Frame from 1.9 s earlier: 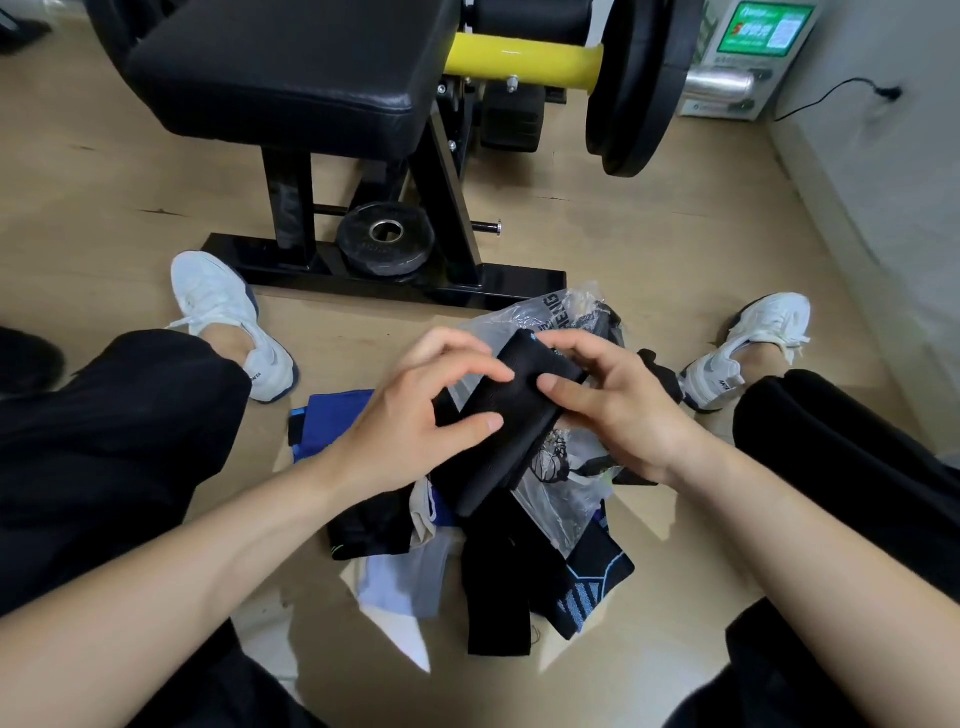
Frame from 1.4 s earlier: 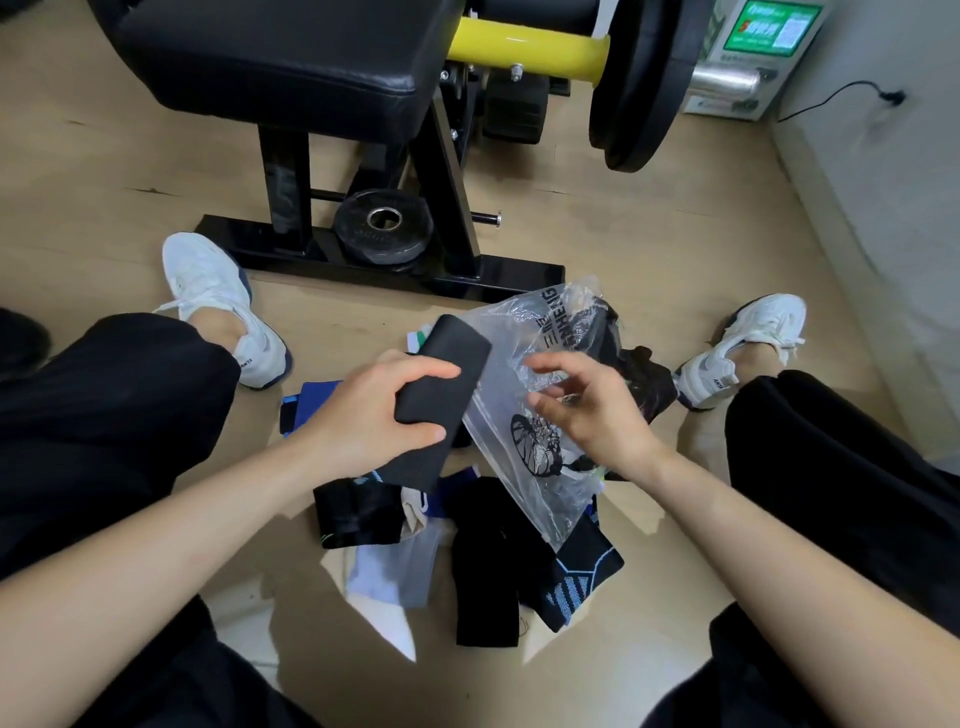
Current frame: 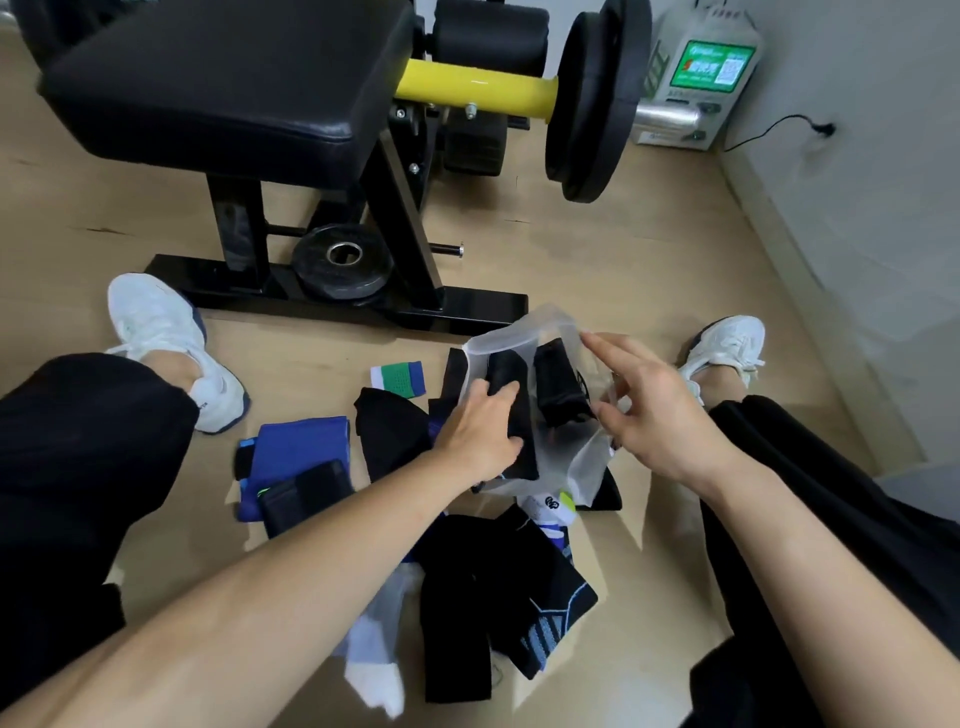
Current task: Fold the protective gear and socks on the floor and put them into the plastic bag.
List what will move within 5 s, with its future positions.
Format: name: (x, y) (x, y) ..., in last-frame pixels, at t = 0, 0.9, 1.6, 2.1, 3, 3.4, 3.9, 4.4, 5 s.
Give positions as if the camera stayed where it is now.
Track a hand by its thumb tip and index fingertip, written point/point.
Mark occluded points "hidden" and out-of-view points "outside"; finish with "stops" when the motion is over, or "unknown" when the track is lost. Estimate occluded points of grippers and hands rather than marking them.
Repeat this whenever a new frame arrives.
black support sleeve with light-blue markings: (511, 405) (546, 399) hidden hidden hidden hidden hidden hidden hidden
translucent plastic bag: (543, 405) (525, 413) (507, 423) (558, 392) stops
black knee sleeve with green stripes: (305, 498) (305, 498) (322, 544) (329, 552) (391, 534) (449, 544) (488, 543) (458, 542) (512, 464)
left hand: (519, 437)/(516, 379) (555, 419)/(543, 396) (353, 536)/(354, 464) (326, 570)/(341, 521) (413, 486)/(379, 460) (438, 514)/(436, 477) (444, 522)/(456, 407) (460, 495)/(466, 476) (437, 500)/(438, 490)
right hand: (598, 403)/(581, 331) (582, 414)/(564, 349) (470, 547)/(463, 440) (517, 464)/(530, 433) (454, 516)/(456, 437) (496, 501)/(509, 496) (526, 502)/(530, 491) (510, 521)/(499, 470) (563, 416)/(569, 414)

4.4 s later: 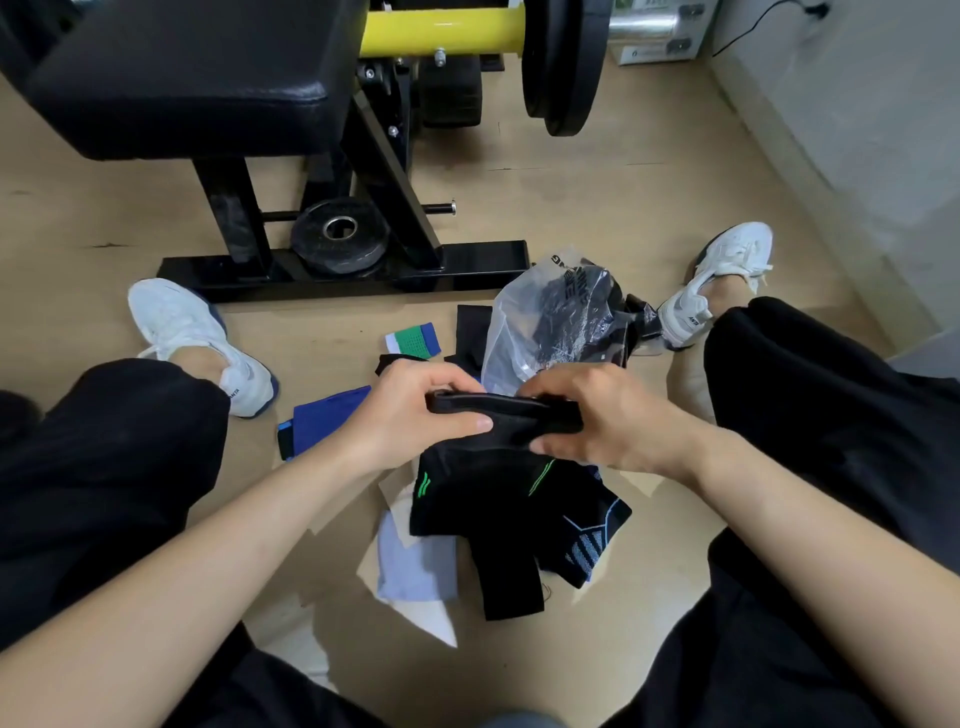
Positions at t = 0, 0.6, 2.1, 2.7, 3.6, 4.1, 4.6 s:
translucent plastic bag: (558, 323) (558, 323) (558, 323) (558, 323) (558, 323) (558, 323) (558, 346)
black knee sleeve with green stripes: (487, 458) (527, 384) (472, 402) (474, 421) (497, 416) (470, 423) (442, 404)
left hand: (484, 424)/(487, 406) (465, 435)/(464, 427) (475, 383)/(476, 363) (451, 367)/(452, 359) (487, 415)/(507, 390) (482, 450)/(486, 368) (463, 430)/(454, 361)
right hand: (533, 441)/(517, 398) (569, 336)/(576, 334) (511, 405)/(506, 362) (527, 406)/(502, 354) (529, 403)/(516, 359) (545, 375)/(535, 350) (547, 410)/(551, 378)

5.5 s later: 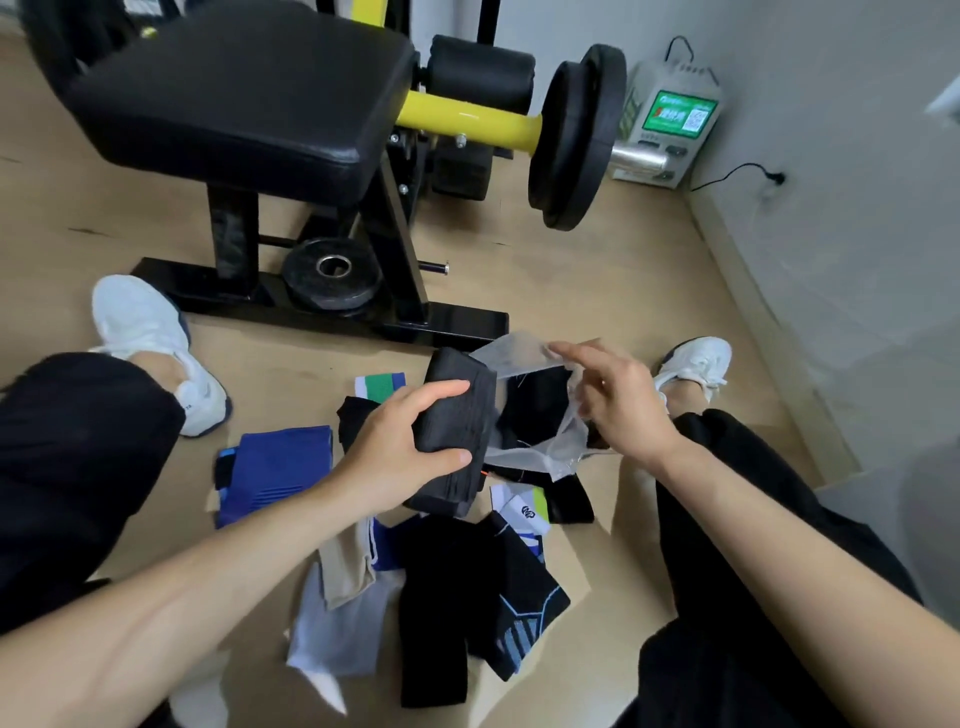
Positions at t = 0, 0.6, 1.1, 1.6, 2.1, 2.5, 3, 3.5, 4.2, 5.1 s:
translucent plastic bag: (533, 405) (536, 408) (518, 407) (517, 408) (508, 419) (512, 408) (513, 396) (504, 414) (520, 441) (552, 422)
black knee sleeve with green stripes: (453, 428) (473, 431) (468, 444) (507, 429) (531, 408) (539, 397) (544, 395) (527, 406) hidden hidden
long black padded strap: (458, 552) (458, 552) (458, 552) (458, 552) (458, 552) (458, 552) (458, 552) (458, 552) (450, 557) (433, 489)
left hand: (465, 454)/(467, 382) (480, 456)/(491, 395) (476, 461)/(476, 411) (516, 428)/(502, 385) (527, 434)/(518, 380) (551, 429)/(527, 379) (559, 423)/(536, 388) (546, 427)/(524, 430) (432, 551)/(437, 537) (395, 446)/(408, 445)
right hand: (605, 393)/(555, 352) (547, 407)/(538, 343) (563, 404)/(556, 335) (567, 417)/(549, 346) (567, 418)/(552, 348) (576, 409)/(565, 341) (569, 410)/(561, 340) (561, 423)/(548, 357) (536, 480)/(514, 446) (472, 491)/(480, 502)

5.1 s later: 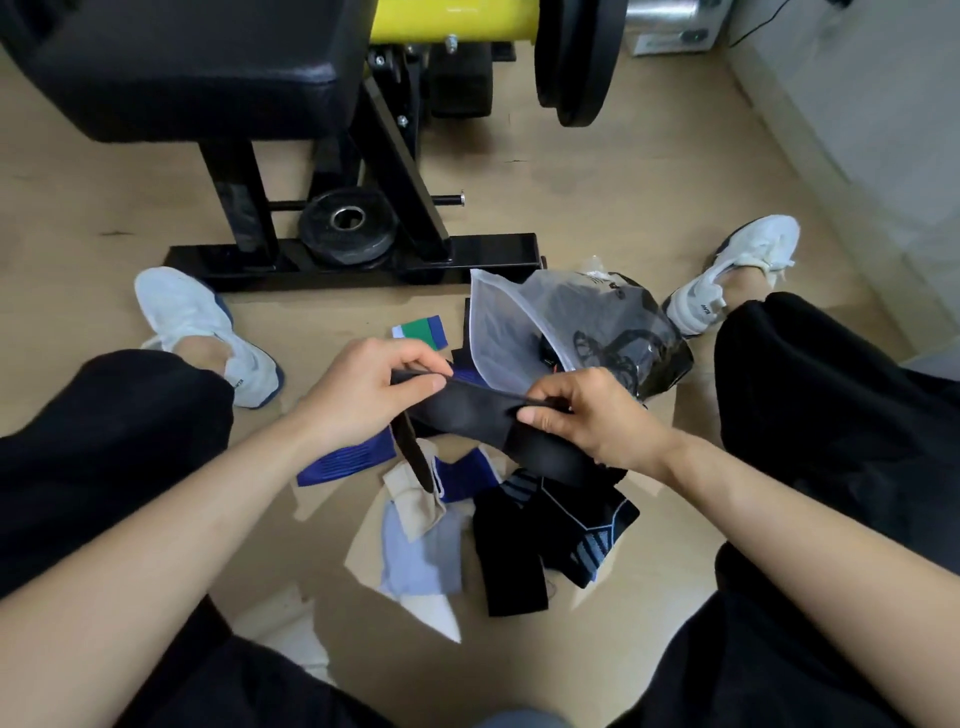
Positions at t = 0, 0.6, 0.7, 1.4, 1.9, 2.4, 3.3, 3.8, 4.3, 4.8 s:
long black padded strap: (480, 416) (522, 380) (526, 372) (531, 329) (533, 332) (526, 332) (516, 391) (526, 367) (521, 352) (524, 363)
left hand: (436, 381)/(449, 378) (399, 365)/(398, 363) (397, 357)/(391, 359) (490, 364)/(489, 341) (490, 368)/(499, 341) (477, 355)/(492, 332) (453, 341)/(462, 333) (476, 351)/(480, 338) (522, 394)/(520, 370) (512, 377)/(513, 337)
right hand: (521, 414)/(531, 424) (628, 365)/(630, 362) (635, 350)/(641, 352) (536, 364)/(531, 351) (519, 375)/(508, 363) (525, 382)/(504, 340) (543, 415)/(513, 365) (545, 405)/(528, 342) (533, 383)/(525, 336) (547, 375)/(539, 329)

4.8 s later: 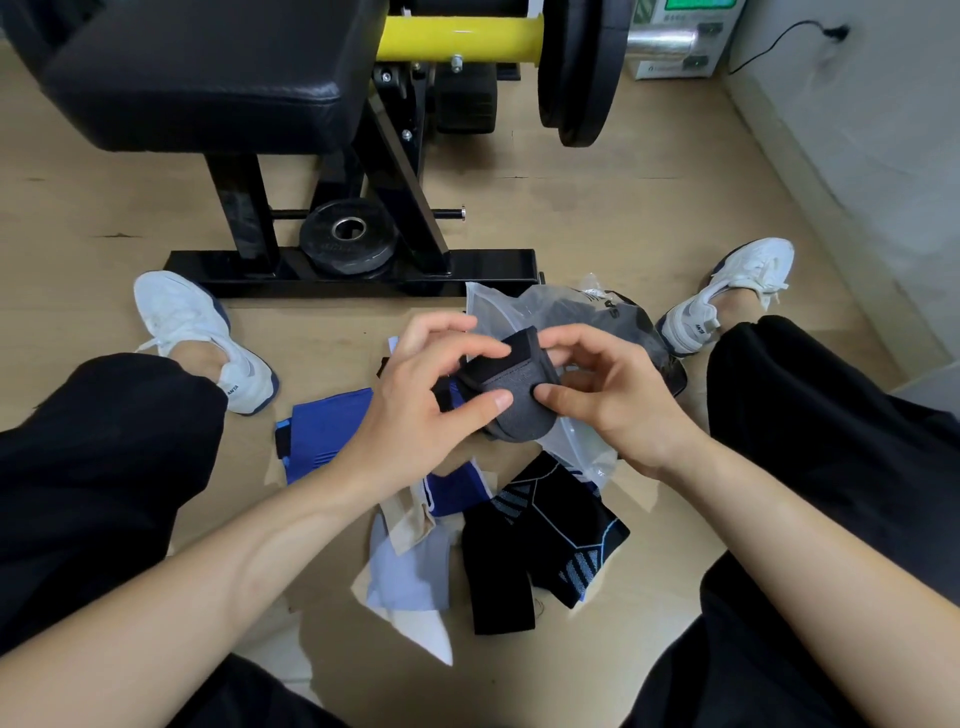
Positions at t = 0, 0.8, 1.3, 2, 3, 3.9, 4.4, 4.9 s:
translucent plastic bag: (578, 330) (551, 363) (550, 353) (560, 337) (538, 357) (535, 355) (583, 337) (583, 337)
long black padded strap: (510, 386) (464, 384) (576, 363) (576, 359) (559, 360) hidden hidden hidden
plain black fabric sleeve: (415, 374) (415, 374) (415, 374) (415, 374) (415, 374) (434, 409) (460, 452) (561, 391)
left hand: (503, 395)/(506, 354) (464, 399)/(471, 353) (570, 375)/(587, 339) (583, 384)/(579, 357) (582, 375)/(581, 369) (430, 402)/(431, 389) (455, 436)/(443, 427) (458, 437)/(444, 434)
right hand: (539, 392)/(532, 347) (589, 384)/(557, 332) (620, 358)/(597, 293) (622, 348)/(607, 282) (608, 374)/(581, 307) (556, 381)/(550, 356) (488, 430)/(490, 420) (598, 327)/(602, 330)

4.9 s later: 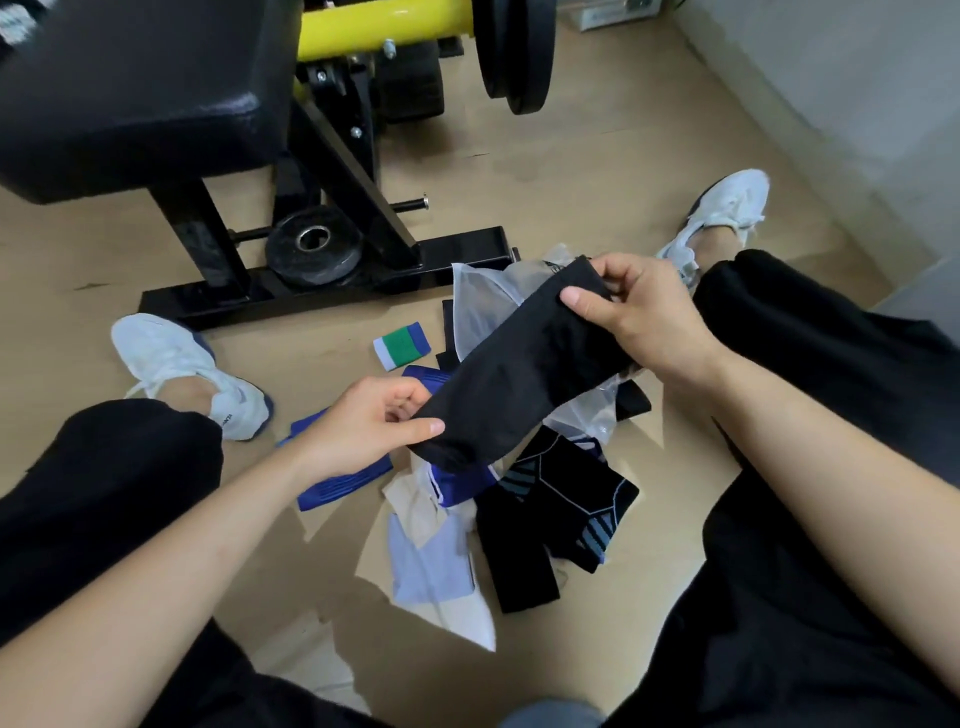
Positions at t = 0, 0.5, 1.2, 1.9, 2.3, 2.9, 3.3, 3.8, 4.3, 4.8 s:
translucent plastic bag: (518, 308) (518, 308) (518, 308) (518, 308) (518, 308) (518, 308) (518, 308) (518, 308) (518, 308) (519, 341)
plain black fabric sleeve: (518, 368) (498, 361) (466, 396) (456, 409) (465, 421) (451, 395) (464, 389) (488, 385) (490, 389) (439, 384)
left hand: (445, 428)/(432, 428) (405, 356)/(407, 362) (450, 371)/(458, 354) (463, 397)/(460, 347) (467, 404)/(459, 400) (419, 347)/(418, 350) (464, 396)/(428, 348) (479, 404)/(478, 369) (463, 395)/(469, 345) (454, 410)/(454, 352)
right hand: (564, 295)/(569, 296) (567, 296)/(564, 293) (470, 393)/(468, 366) (487, 392)/(471, 373) (489, 403)/(473, 366) (499, 389)/(472, 354) (494, 388)/(478, 339) (493, 393)/(484, 335) (515, 361)/(494, 333) (540, 372)/(521, 333)

